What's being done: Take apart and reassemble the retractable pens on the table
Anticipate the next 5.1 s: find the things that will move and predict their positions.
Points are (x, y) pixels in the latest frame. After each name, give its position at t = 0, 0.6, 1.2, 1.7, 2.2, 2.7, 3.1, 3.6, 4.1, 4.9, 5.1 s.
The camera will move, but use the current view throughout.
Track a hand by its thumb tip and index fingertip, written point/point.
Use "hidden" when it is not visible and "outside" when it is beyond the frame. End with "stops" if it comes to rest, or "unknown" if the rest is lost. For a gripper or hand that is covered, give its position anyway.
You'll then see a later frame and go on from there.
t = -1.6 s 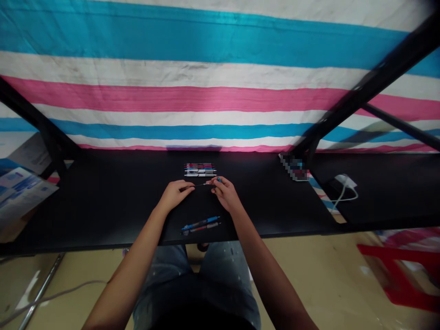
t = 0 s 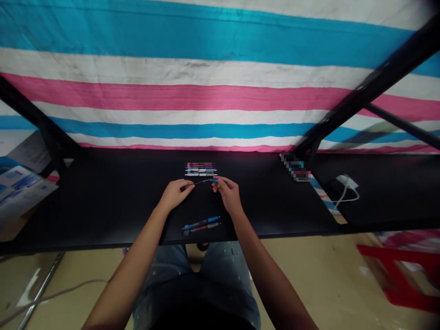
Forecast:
right hand: (218, 179)/(214, 177) (215, 180)/(211, 179) (209, 185)/(204, 186) (211, 183)/(211, 182) (208, 187)/(208, 184) (209, 186)/(209, 184) stops

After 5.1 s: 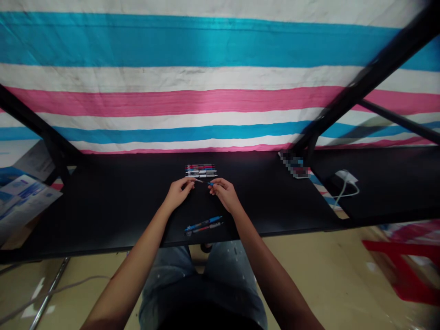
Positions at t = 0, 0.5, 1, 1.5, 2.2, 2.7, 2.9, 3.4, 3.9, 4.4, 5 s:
light blue pen barrel with refill: (190, 182) (191, 181) (190, 183) (193, 190) (192, 191) (193, 192) (192, 191) (193, 191) (185, 182) (172, 178) (169, 179)
light blue pen grip section: (213, 184) (213, 184) (215, 184) (208, 187) (204, 190) (205, 189) (205, 190) (205, 190) (199, 186) (191, 181) (188, 181)
left hand: (192, 183)/(196, 180) (194, 181)/(197, 177) (195, 183)/(198, 179) (199, 191)/(200, 189) (198, 192)/(200, 191) (199, 192)/(200, 190) (199, 192)/(200, 190) (200, 192)/(201, 191) (180, 173)/(191, 182) (161, 173)/(172, 179) (160, 175)/(169, 179)
right hand: (212, 185)/(211, 183) (213, 185)/(211, 182) (213, 183)/(211, 182) (207, 190)/(207, 186) (208, 187)/(210, 192) (208, 187)/(209, 191) (207, 188)/(209, 191) (209, 187)/(212, 195) (204, 190)/(205, 192) (207, 186)/(206, 189) (207, 186)/(207, 190)

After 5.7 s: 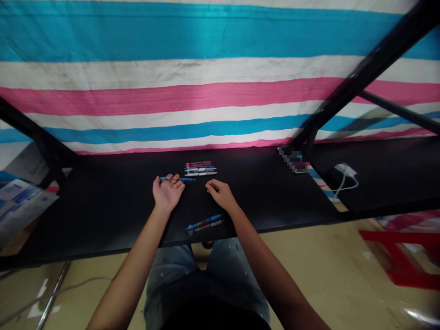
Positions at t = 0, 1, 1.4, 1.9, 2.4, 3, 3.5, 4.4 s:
light blue pen barrel with refill: (168, 179) (169, 179) (169, 179) (169, 180) (165, 180) (167, 180) (170, 179) (179, 181)
light blue pen grip section: (187, 180) (188, 180) (188, 181) (189, 180) (184, 179) (186, 179) (190, 180) (198, 186)
left hand: (159, 175)/(168, 179) (161, 173)/(169, 178) (161, 174)/(169, 179) (162, 174)/(168, 180) (158, 177)/(164, 181) (160, 176)/(166, 181) (162, 174)/(170, 180) (170, 173)/(180, 180)

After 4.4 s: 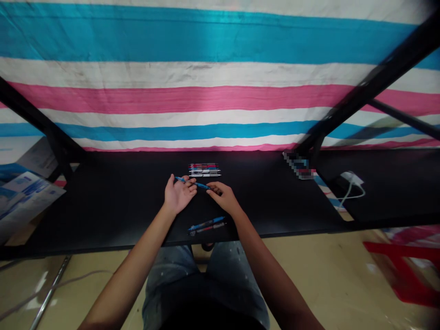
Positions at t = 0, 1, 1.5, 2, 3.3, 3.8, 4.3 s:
light blue pen barrel with refill: (185, 181) (199, 181) stops
light blue pen grip section: (203, 186) (214, 181) (213, 177) stops
darker blue pen barrel with refill: (200, 225) (200, 225) (200, 225) (201, 225) (200, 195) (198, 186) (200, 187)
darker blue pen grip section: (219, 220) (219, 220) (219, 220) (217, 219) (212, 195) (211, 186) (213, 186)
left hand: (175, 172)/(185, 180) (194, 183)/(194, 180) (192, 181)/(195, 178) (184, 179)/(186, 178) (206, 197)/(207, 196) (199, 187)/(202, 187) (201, 189)/(202, 185)
right hand: (208, 191)/(206, 186) (219, 183)/(215, 179) (211, 213)/(206, 207) (211, 223)/(210, 219) (209, 197)/(207, 197) (209, 185)/(208, 189) (208, 188)/(207, 185)

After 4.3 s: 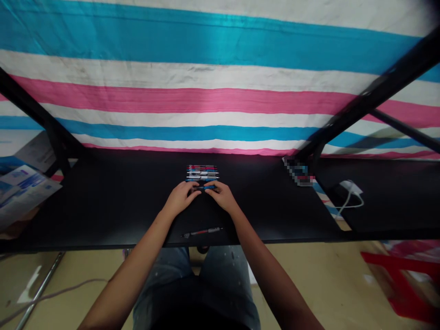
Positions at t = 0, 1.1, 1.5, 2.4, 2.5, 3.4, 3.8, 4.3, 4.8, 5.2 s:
darker blue pen grip section: (210, 188) (205, 189) (205, 188) (225, 181) (226, 183) (220, 186) (226, 186) stops
right hand: (205, 190)/(204, 187) (209, 186)/(208, 188) (208, 187)/(209, 186) (227, 176)/(228, 177) (226, 177)/(226, 177) (210, 186)/(210, 186) (214, 184)/(217, 185) (213, 185)/(213, 183) stops

